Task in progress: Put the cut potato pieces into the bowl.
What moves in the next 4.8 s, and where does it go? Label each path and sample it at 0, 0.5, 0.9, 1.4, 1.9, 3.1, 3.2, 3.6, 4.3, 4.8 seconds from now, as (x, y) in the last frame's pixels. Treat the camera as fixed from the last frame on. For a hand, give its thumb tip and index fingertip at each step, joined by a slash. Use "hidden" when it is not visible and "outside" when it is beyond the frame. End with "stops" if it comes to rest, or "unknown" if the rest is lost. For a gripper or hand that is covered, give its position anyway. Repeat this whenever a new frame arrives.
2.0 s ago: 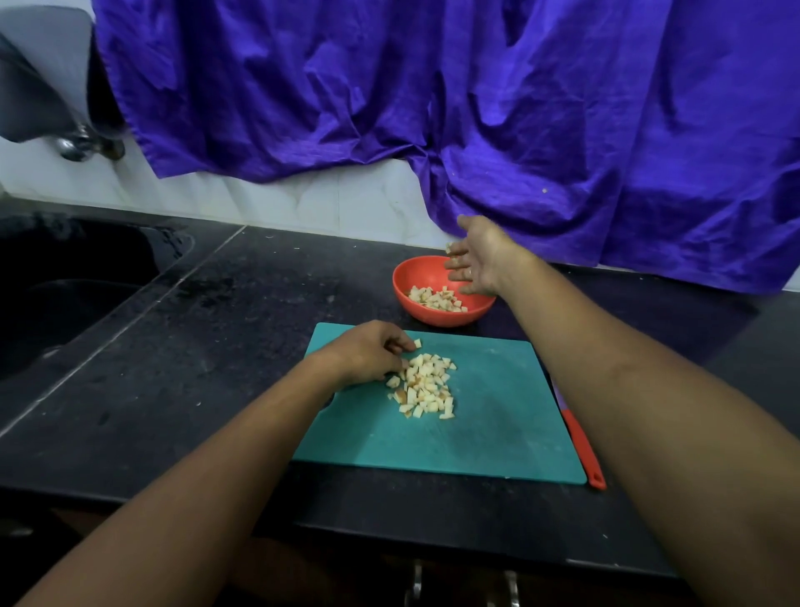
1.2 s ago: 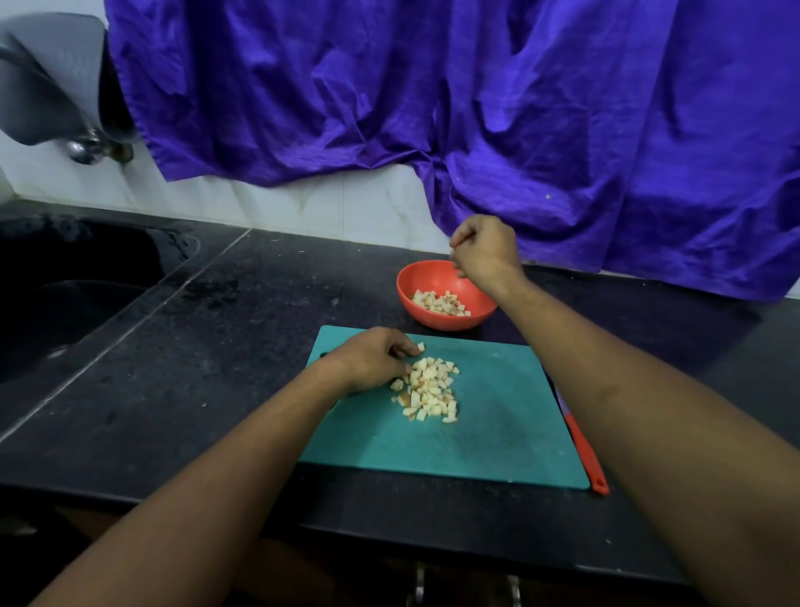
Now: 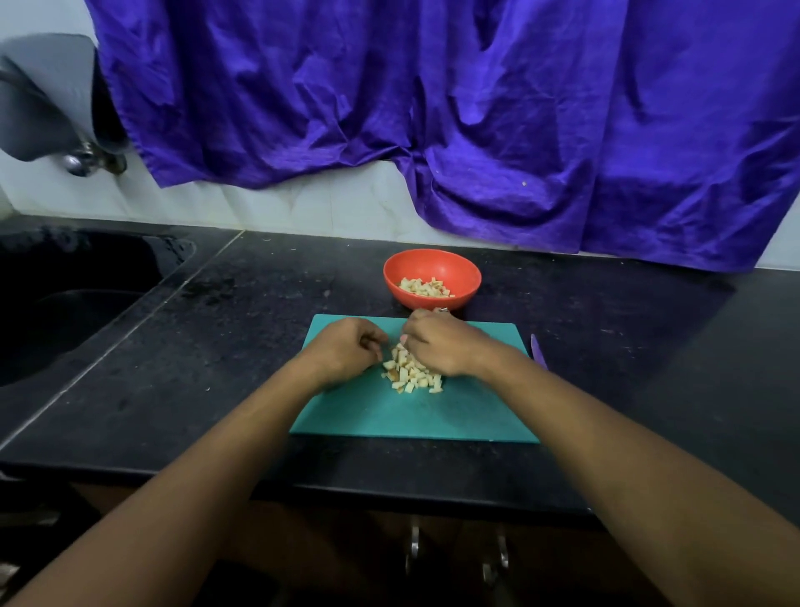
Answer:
handful of cut potato pieces: (412, 372) (416, 362) (422, 353) (448, 344) (460, 255) hidden hidden hidden hidden hidden
left hand: (377, 352)/(387, 341) (408, 390)/(408, 348) (415, 363)/(427, 348) (413, 310)/(434, 300) (387, 341)/(400, 333) (352, 328)/(365, 324) (360, 337)/(376, 328) (391, 395)/(392, 341) (398, 367)/(402, 346) (404, 379)/(411, 350)
right hand: (404, 340)/(415, 355) (416, 393)/(416, 348) (424, 361)/(412, 349) (451, 320)/(428, 325) (469, 213)/(443, 242) (445, 325)/(428, 323) (444, 330)/(426, 324) (445, 340)/(435, 327) (438, 355)/(415, 353) (419, 390)/(418, 358)

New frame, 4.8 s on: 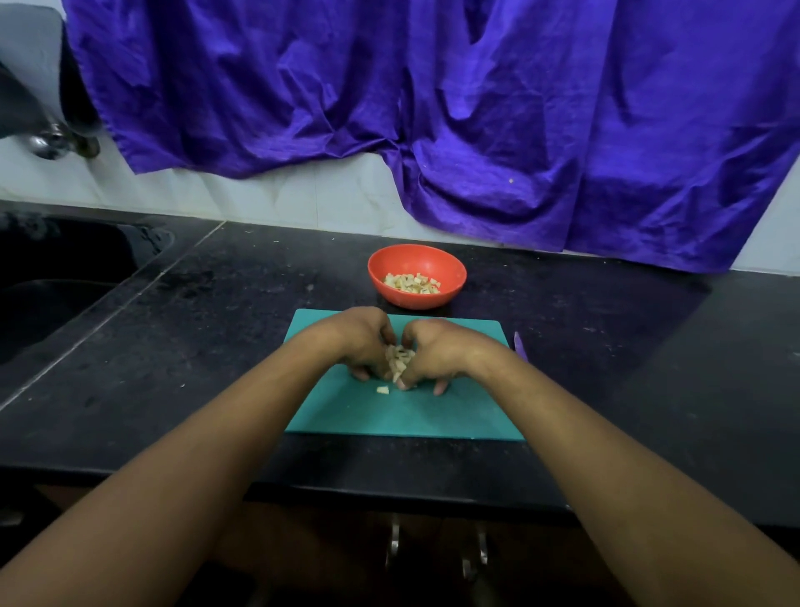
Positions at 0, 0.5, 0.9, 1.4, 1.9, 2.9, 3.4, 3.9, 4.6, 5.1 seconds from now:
handful of cut potato pieces: (400, 362) (401, 343) (411, 331) (418, 335) (432, 336) (411, 281) hidden hidden hidden hidden
left hand: (387, 376)/(395, 346) (394, 358)/(405, 340) (399, 327)/(409, 311) (409, 312)/(431, 313) (385, 307)/(396, 301) (364, 343)/(380, 328) (353, 319)/(367, 307) (334, 331)/(348, 328) (364, 367)/(369, 348) (386, 388)/(385, 335)
right hand: (401, 387)/(401, 355) (405, 359)/(397, 340) (420, 317)/(402, 322) (426, 324)/(400, 321) (439, 319)/(415, 321) (431, 240)/(423, 245) (428, 332)/(411, 317) (429, 314)/(424, 304) (434, 344)/(416, 340) (387, 383)/(396, 347)

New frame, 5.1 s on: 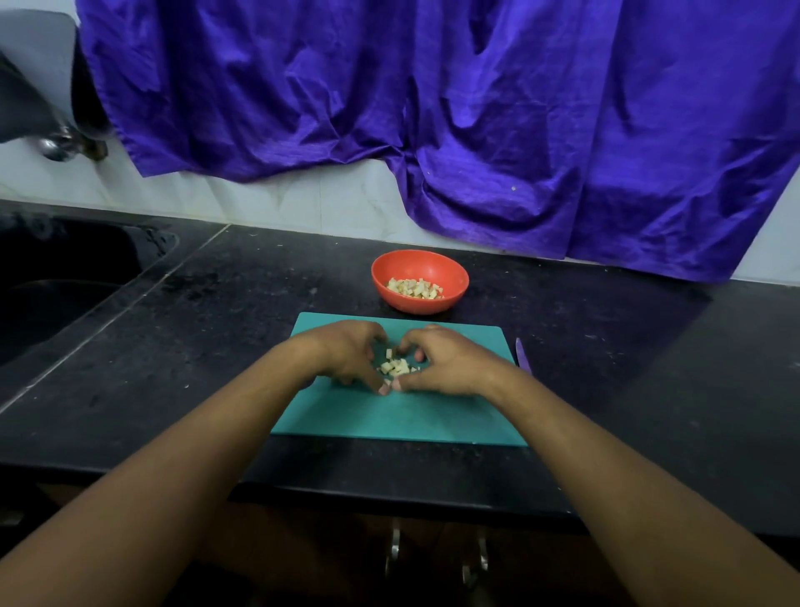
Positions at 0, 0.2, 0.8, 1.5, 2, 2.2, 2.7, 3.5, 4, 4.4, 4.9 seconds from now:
handful of cut potato pieces: (396, 365) (396, 362) (405, 358) (409, 344) (415, 341) (437, 321) (416, 286) hidden hidden hidden hidden
left hand: (389, 392)/(388, 339) (387, 375)/(384, 338) (396, 368)/(406, 354) (398, 317)/(422, 318) (415, 314)/(426, 305) (400, 309)/(408, 297) (382, 346)/(388, 338) (382, 364)/(389, 346) (384, 358)/(392, 353) (380, 361)/(388, 350) (380, 352)/(386, 348)
right hand: (390, 387)/(398, 351) (406, 373)/(411, 340) (412, 371)/(408, 347) (424, 323)/(395, 332) (430, 316)/(398, 327) (451, 294)/(420, 307) (431, 223)/(423, 255) (408, 360)/(401, 337) (422, 355)/(403, 350) (418, 359)/(404, 343) (425, 356)/(396, 350)

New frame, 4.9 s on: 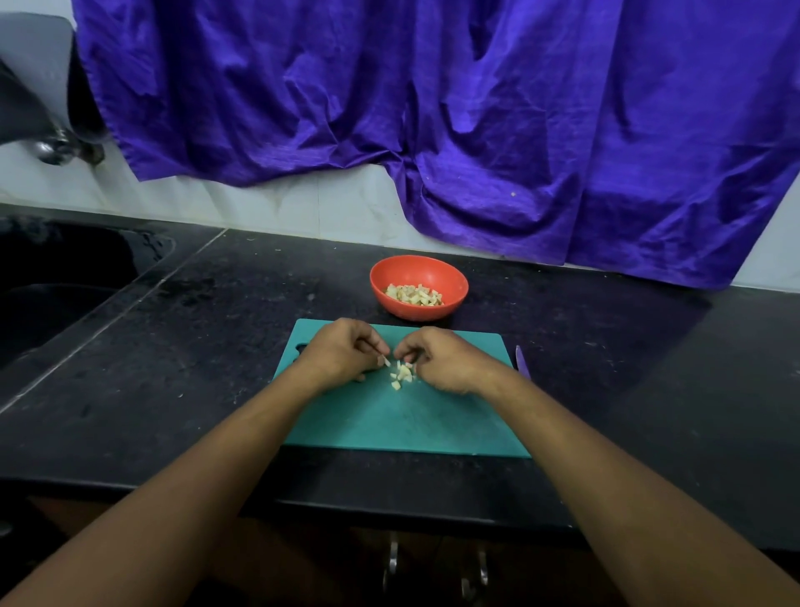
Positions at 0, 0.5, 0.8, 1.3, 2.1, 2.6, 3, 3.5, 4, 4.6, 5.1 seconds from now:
handful of cut potato pieces: (402, 374) (399, 375) (397, 376) (403, 374) (405, 371) (423, 354) (431, 338) (415, 294) hidden hidden hidden
left hand: (378, 360)/(384, 356) (374, 360)/(380, 353) (371, 356)/(376, 349) (374, 363)/(378, 355) (394, 372)/(399, 369) (414, 342)/(430, 342) (389, 331)/(400, 326) (382, 361)/(388, 353) (375, 369)/(382, 355) (381, 370)/(387, 357) (416, 384)/(402, 364)
right hand: (424, 365)/(394, 358) (391, 389)/(391, 348) (398, 377)/(394, 372) (412, 384)/(400, 368) (413, 375)/(407, 360) (432, 344)/(406, 342) (442, 316)/(415, 328) (434, 210)/(428, 253) (397, 389)/(398, 357) (411, 364)/(401, 368) (418, 370)/(410, 367)

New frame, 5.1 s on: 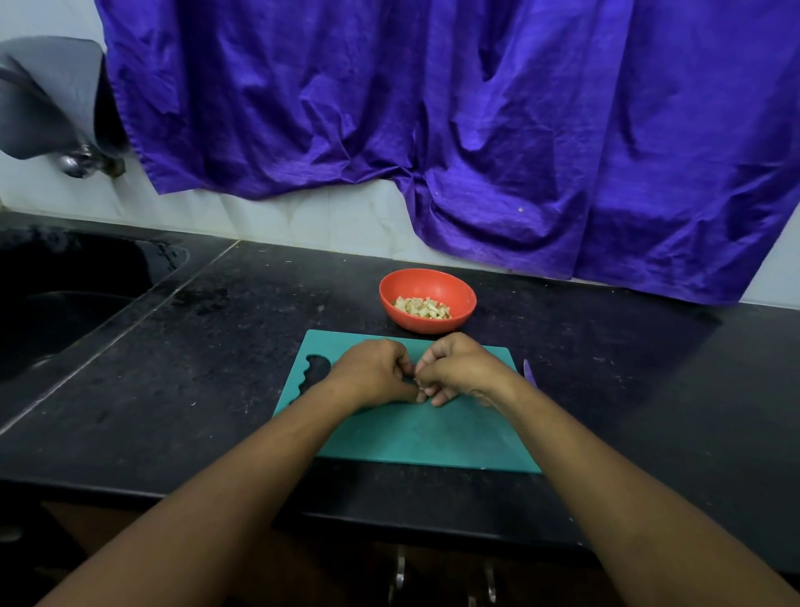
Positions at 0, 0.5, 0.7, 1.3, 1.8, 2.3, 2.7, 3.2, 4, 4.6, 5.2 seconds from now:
few small potato bits: (420, 384) (441, 369) (454, 356) (464, 365) (448, 368) (432, 372) (457, 310) hidden hidden hidden hidden
left hand: (424, 396)/(411, 376) (421, 385)/(415, 380) (423, 385)/(416, 383) (418, 379)/(422, 381) (409, 381)/(414, 379) (409, 361)/(416, 355) (393, 371)/(390, 357) (383, 366)/(394, 359) (378, 363)/(389, 355) (376, 359)/(383, 349) (375, 358)/(383, 348)
right hand: (426, 383)/(419, 379) (438, 370)/(437, 365) (450, 354)/(444, 345) (460, 359)/(448, 354) (434, 376)/(433, 376) (421, 363)/(409, 365) (446, 287)/(441, 291) (447, 267)/(428, 268) (428, 287)/(412, 280) (403, 392)/(401, 384) (437, 297)/(433, 294)

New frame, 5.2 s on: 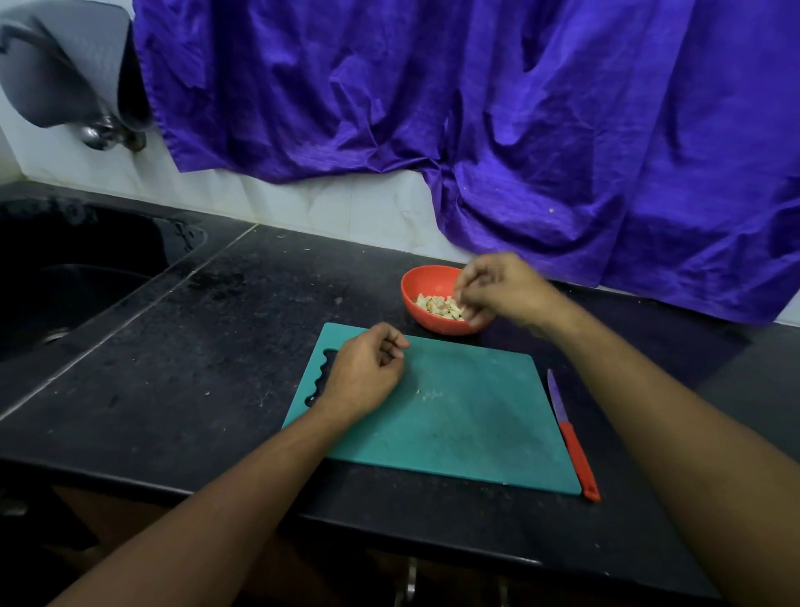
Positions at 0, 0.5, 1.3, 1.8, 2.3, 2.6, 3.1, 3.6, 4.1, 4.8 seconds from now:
left hand: (395, 358)/(404, 349) (394, 358)/(403, 349) (393, 359)/(403, 348) (393, 359)/(404, 349) (394, 358)/(404, 349) (418, 390)/(420, 365) (370, 469)/(385, 398) (377, 430)/(386, 378) (434, 326)/(422, 297) (396, 385)/(382, 332)
right hand: (465, 299)/(461, 295) (483, 273)/(465, 267) (424, 389)/(426, 395) (486, 279)/(468, 280) (480, 273)/(466, 246) (551, 364)/(550, 357) (561, 430)/(555, 415) (535, 374)/(537, 367) (473, 311)/(483, 301) (457, 384)/(485, 348)

